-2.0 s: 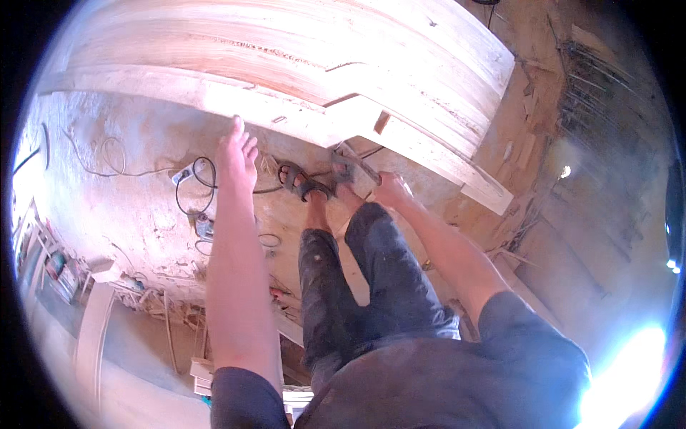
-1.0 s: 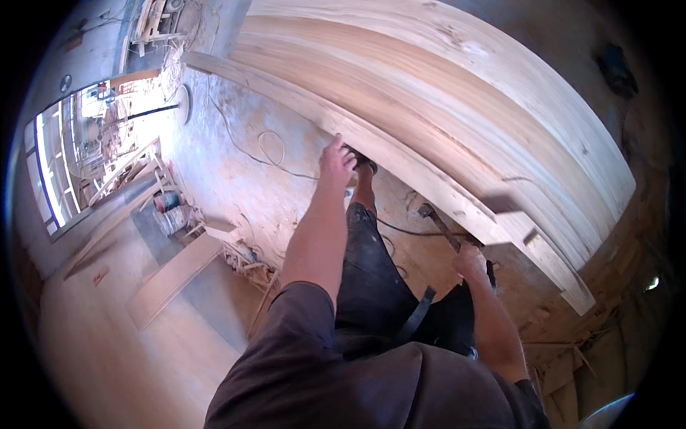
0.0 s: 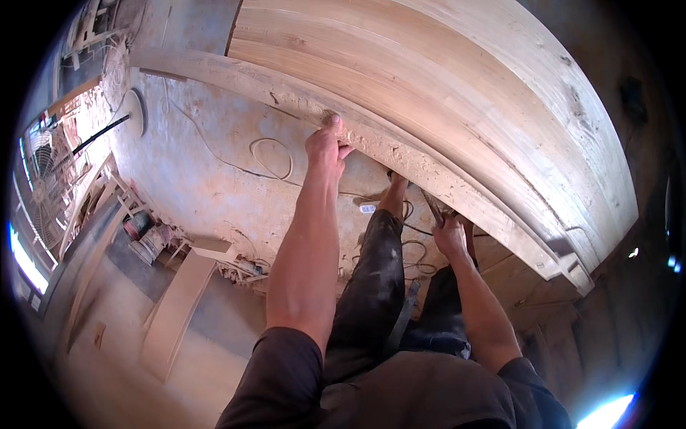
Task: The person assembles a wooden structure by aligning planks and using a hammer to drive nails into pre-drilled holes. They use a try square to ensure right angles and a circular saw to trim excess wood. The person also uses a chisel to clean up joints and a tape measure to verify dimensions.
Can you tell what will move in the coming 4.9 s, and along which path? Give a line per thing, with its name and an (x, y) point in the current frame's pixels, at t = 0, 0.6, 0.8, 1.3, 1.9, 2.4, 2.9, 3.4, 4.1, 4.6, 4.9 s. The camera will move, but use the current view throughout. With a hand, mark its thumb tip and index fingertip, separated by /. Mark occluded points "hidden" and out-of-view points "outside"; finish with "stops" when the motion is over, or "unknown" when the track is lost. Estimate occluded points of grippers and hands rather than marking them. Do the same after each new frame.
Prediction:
hatchet-style hammer with wooden handle: (434, 208) (437, 209) (441, 216) (363, 172) (347, 166) (350, 180) (269, 138) (244, 123) (231, 118) (222, 115) (247, 165)
long curved wooden rail with mortise: (377, 145) (379, 145) (379, 146) (365, 136) (366, 137) (353, 129) (344, 127) (329, 123) (335, 117) (358, 100) (397, 109)
left hand: (336, 120)/(340, 126) (338, 124)/(341, 130) (330, 123)/(338, 128) (238, 92)/(241, 105) (244, 77)/(255, 84) (250, 79)/(259, 86) (199, 51)/(193, 43) (213, 41)/(204, 53) (200, 42)/(198, 48) (192, 20)/(185, 30) (210, 12)/(211, 10)
right hand: (438, 229)/(441, 222) (442, 235)/(444, 227) (449, 234)/(449, 226) (381, 201)/(384, 193) (361, 193)/(365, 186) (358, 200)/(363, 197) (279, 168)/(285, 166) (240, 140)/(246, 139) (221, 143)/(227, 139) (212, 145)/(217, 142) (225, 184)/(229, 186)

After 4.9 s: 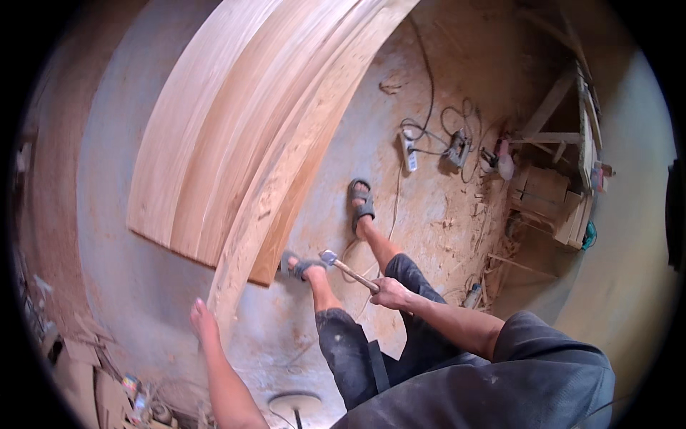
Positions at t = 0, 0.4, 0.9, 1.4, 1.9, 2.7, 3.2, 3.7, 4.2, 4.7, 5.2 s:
hatchet-style hammer with wooden handle: (355, 275) (447, 217) (504, 268) (550, 179) (553, 106) outside outside outside outside outside outside
long curved wooden rail with mortise: (302, 134) (342, 56) (342, 56) (342, 56) (342, 56) (386, 10) outside outside outside outside outside
left hand: (196, 302)/(195, 304) (257, 345)/(251, 342) (329, 354)/(325, 352) (377, 188)/(362, 188) (423, 13)/(398, 21) outside outside outside outside outside outside
right hand: (372, 299)/(375, 294) (431, 252)/(440, 253) (503, 304)/(497, 304) (553, 206)/(548, 215) (556, 122)/(560, 126) outside outside outside outside outside outside

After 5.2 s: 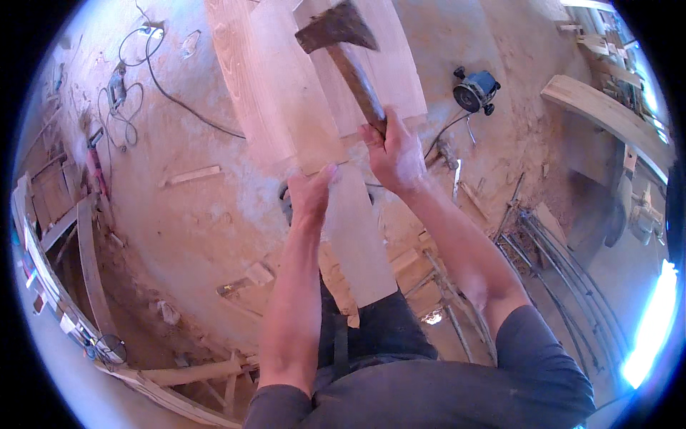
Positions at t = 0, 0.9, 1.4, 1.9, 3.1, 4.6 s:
hatchet-style hammer with wooden handle: (357, 80) (456, 255) (502, 264) (506, 257) (521, 27) outside
long curved wooden rail with mortise: (279, 21) (270, 22) outside stops
left hand: (332, 168)/(329, 165) (314, 181)/(288, 172) (329, 264)/(309, 252) (366, 274)/(343, 261) (402, 141)/(378, 146) (300, 16)/(271, 19)
right hand: (361, 129)/(372, 122) (457, 275)/(457, 280) (498, 281)/(496, 283) (505, 276)/(506, 278) (544, 51)/(549, 54) outside

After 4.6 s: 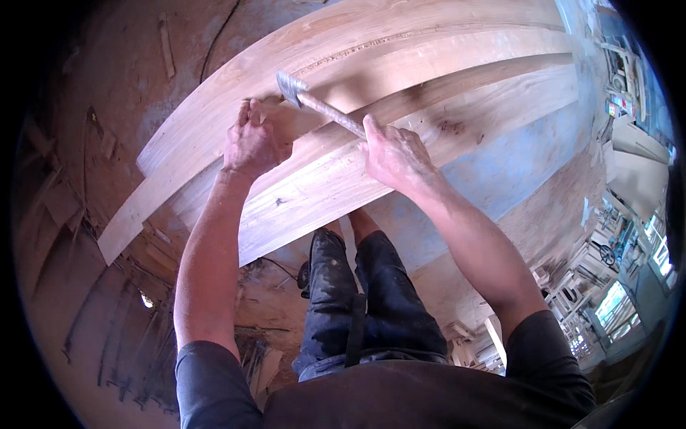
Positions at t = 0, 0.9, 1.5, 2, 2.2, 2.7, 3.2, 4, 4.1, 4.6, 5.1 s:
hatchet-style hammer with wooden handle: (330, 113) (384, 116) (502, 175) (563, 101) (570, 66) (564, 57) (569, 75) (576, 58) (577, 53) (586, 61) (549, 77)
left hand: (279, 142)/(274, 110) (284, 146)/(282, 117) (419, 97)/(426, 59) (446, 70)/(463, 48) (446, 70)/(461, 45) (446, 76)/(457, 50) (457, 77)/(468, 54) (522, 55)/(524, 39) (522, 54)/(523, 39) (534, 56)/(531, 43) (487, 75)/(480, 53)
right hand: (366, 147)/(376, 131) (407, 167)/(419, 153) (502, 202)/(501, 206) (565, 122)/(565, 125) (573, 92)/(574, 94) (573, 80)/(576, 81) (575, 95)/(575, 97) (585, 78)/(586, 77) (587, 75)/(588, 74) (591, 79)/(592, 81) (563, 100)/(564, 98)

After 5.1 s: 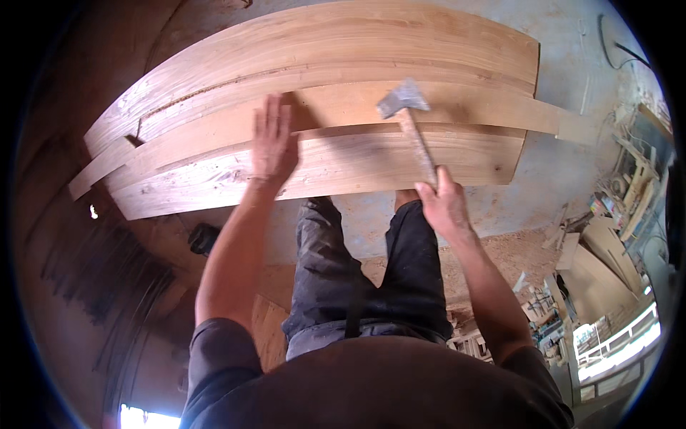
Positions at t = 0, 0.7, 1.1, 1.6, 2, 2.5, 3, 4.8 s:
hatchet-style hammer with wooden handle: (417, 143) (338, 117) (350, 116) (408, 194) (379, 190) (430, 61) (459, 116) (349, 152)
long curved wooden rail with mortise: (289, 110) (289, 110) (289, 110) (265, 73) (282, 68) (232, 83) (221, 125) (215, 110)
left hand: (293, 130)/(290, 102) (260, 128)/(268, 102) (259, 128)/(263, 102) (235, 83)/(253, 68) (245, 94)/(242, 57) (240, 96)/(263, 64) (261, 129)/(272, 93) (139, 227)/(128, 212)
right hand: (420, 182)/(432, 178) (347, 157)/(360, 146) (357, 159)/(373, 150) (384, 228)/(392, 228) (374, 228)/(380, 229) (400, 92)/(406, 91) (436, 114)/(434, 111) (236, 149)/(235, 156)

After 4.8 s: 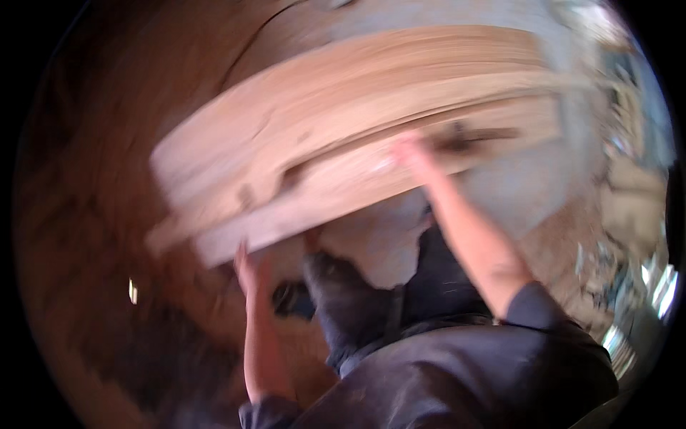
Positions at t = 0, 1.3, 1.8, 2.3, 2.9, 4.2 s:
long curved wooden rail with mortise: (375, 112) (353, 120) (293, 138) (293, 138) (304, 129) (370, 101)
left hand: (263, 256)/(244, 239) (180, 228)/(178, 205) (179, 211)/(178, 190) (180, 210)/(180, 194) (182, 208)/(172, 188) (144, 213)/(146, 199)
right hand: (398, 144)/(400, 149) (274, 204)/(281, 198) (245, 254)/(247, 248) (181, 284)/(180, 277) (226, 288)/(228, 285) (206, 311)/(209, 307)

